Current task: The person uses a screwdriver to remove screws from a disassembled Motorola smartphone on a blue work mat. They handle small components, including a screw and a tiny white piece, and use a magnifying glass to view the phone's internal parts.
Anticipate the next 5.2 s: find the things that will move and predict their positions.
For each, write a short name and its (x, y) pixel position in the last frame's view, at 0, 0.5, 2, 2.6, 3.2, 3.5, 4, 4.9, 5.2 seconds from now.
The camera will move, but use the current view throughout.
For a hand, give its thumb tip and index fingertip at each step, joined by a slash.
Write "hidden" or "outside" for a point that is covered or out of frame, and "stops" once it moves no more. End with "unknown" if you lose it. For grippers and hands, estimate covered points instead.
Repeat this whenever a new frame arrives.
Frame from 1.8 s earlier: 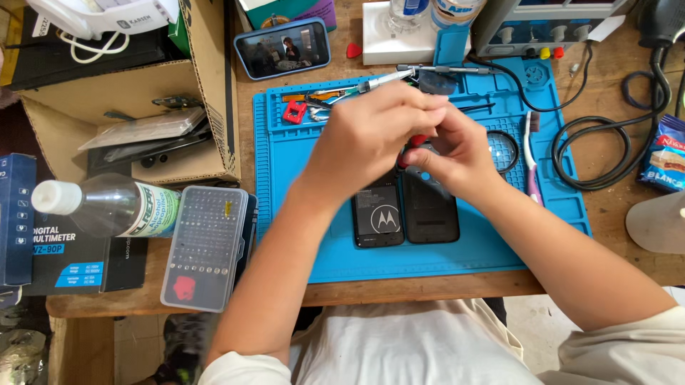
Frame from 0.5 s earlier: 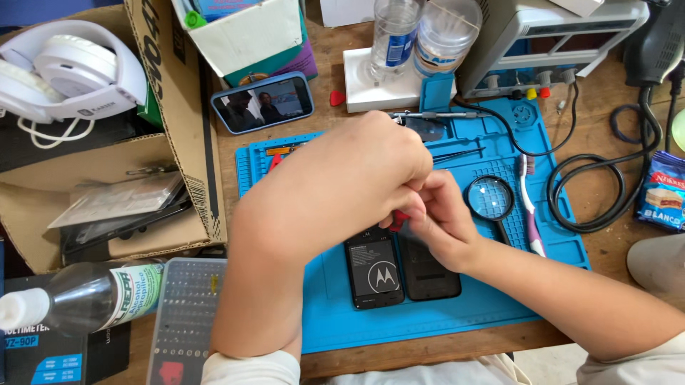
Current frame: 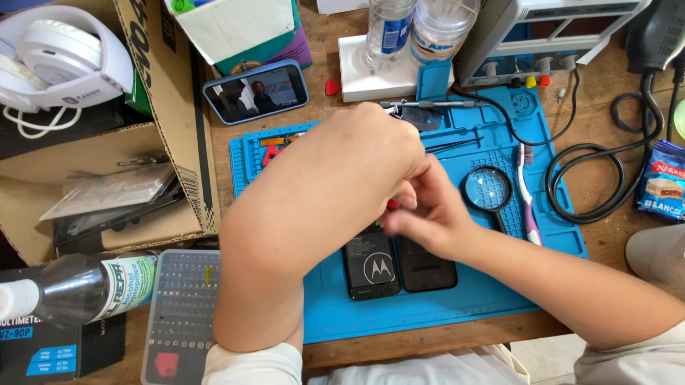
red and black screwdriver: (393, 204) (395, 219) (387, 207) (390, 209) (395, 214) (398, 210) (390, 208) (392, 212) (397, 213)
purple and white toothbrush: (527, 197) (527, 197) (527, 197) (527, 197) (527, 197) (521, 172) (498, 186) (524, 209) (524, 209)
left hand: (379, 185)/(364, 202) (377, 204)/(364, 220) (358, 164)/(360, 187) (376, 175)/(375, 182) (392, 183)/(362, 198) (392, 181)/(377, 199) (398, 183)/(369, 191) (375, 171)/(367, 189) (378, 180)/(376, 192)
right hand: (387, 226)/(399, 185) (394, 224)/(401, 201) (403, 198)/(386, 160) (402, 199)/(398, 155) (454, 212)/(471, 114) (474, 243)/(508, 194) (468, 241)/(480, 199) (397, 265)/(377, 177) (395, 227)/(403, 198)

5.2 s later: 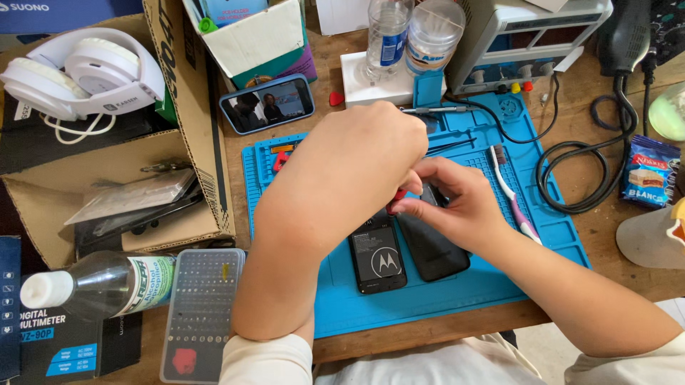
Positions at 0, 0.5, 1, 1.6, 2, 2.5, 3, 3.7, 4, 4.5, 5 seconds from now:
red and black screwdriver: (398, 197) (402, 205) (404, 200) (407, 194) (406, 194) (407, 192) (581, 180) outside outside outside outside
thick black coiled cable: (577, 176) (577, 176) (577, 176) (577, 176) (577, 176) (577, 176) (577, 176) (581, 178) (605, 175) (597, 169) (622, 170)
left hand: (380, 167)/(379, 175) (388, 179)/(389, 191) (384, 191)/(387, 189) (378, 174)/(377, 179) (374, 169)/(378, 179) (372, 173)/(378, 178) (511, 134)/(519, 144) (535, 181)/(531, 184) (553, 177)/(545, 177) (550, 147)/(541, 165) (543, 198)/(549, 195)
right hand: (396, 211)/(403, 186) (411, 209)/(395, 169) (398, 217)/(398, 210) (404, 208)/(405, 206) (402, 208)/(403, 207) (409, 207)/(406, 204) (571, 195)/(548, 178) outside outside outside (681, 196)/(654, 172)

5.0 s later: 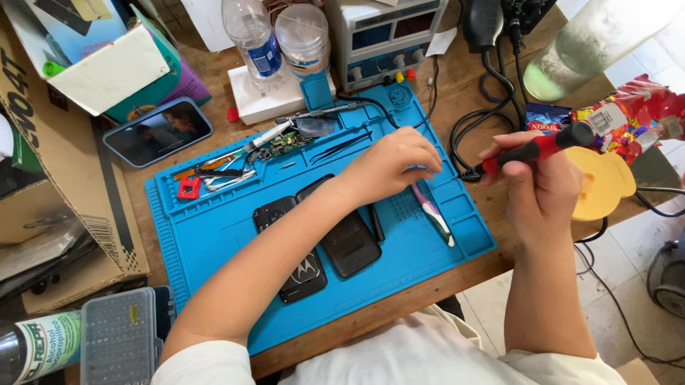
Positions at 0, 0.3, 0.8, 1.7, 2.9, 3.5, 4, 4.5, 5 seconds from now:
red and black screwdriver: (530, 151) (522, 157) (532, 166) (482, 163) (432, 115) (424, 112) (427, 112) (479, 135) (485, 116)
purple and white toothbrush: (426, 203) (426, 203) (426, 203) (426, 203) (495, 224) (485, 211) (479, 211) (487, 218) (479, 210)
left hand: (434, 179)/(437, 176) (451, 194)/(454, 182) (440, 178)/(434, 184) (439, 197)/(434, 208) (404, 137)/(403, 146) (399, 136)/(399, 144) (399, 137)/(399, 145) (464, 148)/(462, 155) (467, 131)/(465, 138)
right hand: (515, 163)/(501, 142) (508, 167)/(495, 146) (518, 174)/(504, 152) (469, 171)/(486, 162) (519, 269)/(512, 231) (510, 259)/(494, 219) (511, 263)/(491, 223) (518, 267)/(501, 229) (514, 259)/(492, 221)

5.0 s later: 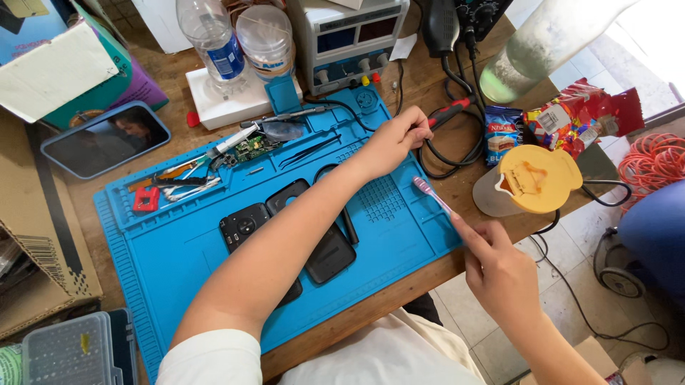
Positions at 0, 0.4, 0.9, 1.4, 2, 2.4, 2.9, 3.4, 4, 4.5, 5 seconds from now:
red and black screwdriver: (443, 115) (443, 115) (445, 115) (444, 114) (445, 114) (445, 114) (433, 137) (389, 109) (388, 100) (386, 99) (390, 156)
purple and white toothbrush: (442, 205) (459, 201) (456, 197) (459, 206) (449, 203) (422, 239) (393, 210) (378, 213) (375, 209) (371, 206) (373, 221)
left hand: (427, 130)/(426, 137) (426, 130)/(424, 136) (426, 129)/(423, 136) (426, 131)/(423, 138) (425, 132)/(423, 138) (425, 131)/(424, 137) (409, 146)/(408, 154) (427, 181)/(417, 183) (385, 151)/(382, 158) (352, 129)/(357, 133) (371, 170)/(355, 183)
right hand: (476, 250)/(454, 216) (495, 256)/(472, 213) (494, 247)/(468, 207) (497, 253)/(471, 214) (484, 249)/(459, 211) (468, 268)/(435, 245) (420, 251)/(399, 227) (385, 248)/(373, 225) (383, 248)/(371, 225) (382, 249)/(371, 227) (382, 248)/(380, 217)

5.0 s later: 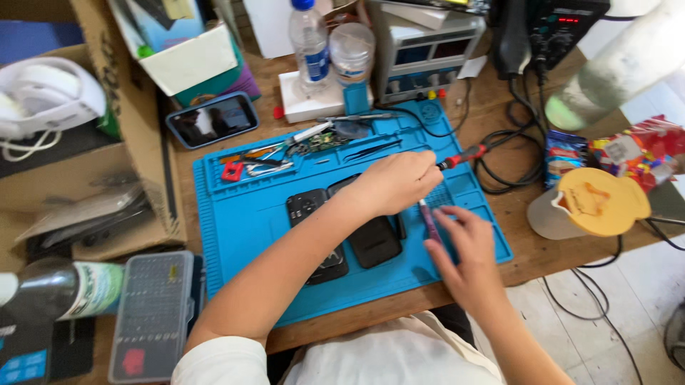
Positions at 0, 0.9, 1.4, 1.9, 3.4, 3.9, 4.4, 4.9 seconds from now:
red and black screwdriver: (455, 160) (389, 250) (362, 240) (357, 231) (357, 209) (375, 199) (372, 216) (357, 224)
purple and white toothbrush: (428, 219) (429, 200) stops
opened black Motorola smartphone: (317, 236) (317, 236) (320, 231) (326, 239) (322, 236) (346, 260) stops
right hand: (435, 242)/(437, 213) (361, 237)/(354, 239) (366, 245)/(357, 244) (357, 235)/(352, 230) (348, 218)/(351, 221) (359, 201)/(366, 192) (358, 231)/(374, 213) (357, 240)/(349, 219)

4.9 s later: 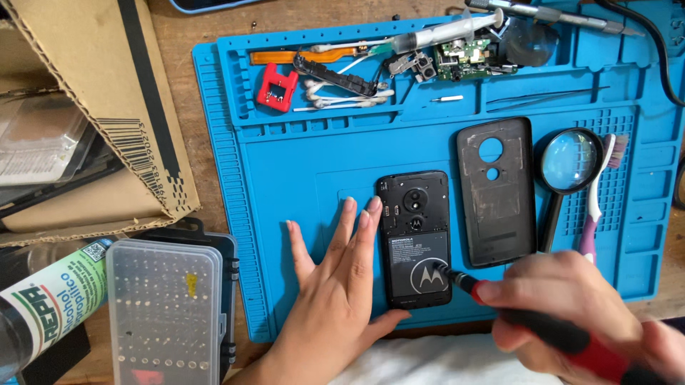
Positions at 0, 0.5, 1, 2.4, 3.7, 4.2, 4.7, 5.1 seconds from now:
red and black screwdriver: (546, 326) (499, 306) (486, 299) hidden hidden hidden hidden hidden
left hand: (414, 312)/(371, 219) (411, 319)/(363, 218) (409, 327)/(371, 221) (495, 357)/(512, 356) (487, 381)/(496, 374) outside outside (462, 364)/(502, 383)
right hand: (518, 326)/(507, 281) (457, 306)/(444, 267) (444, 294)/(433, 261) (463, 323)/(404, 281) (436, 312)/(429, 226) (443, 333)/(436, 261) (432, 286)/(416, 268) (434, 301)/(424, 293)

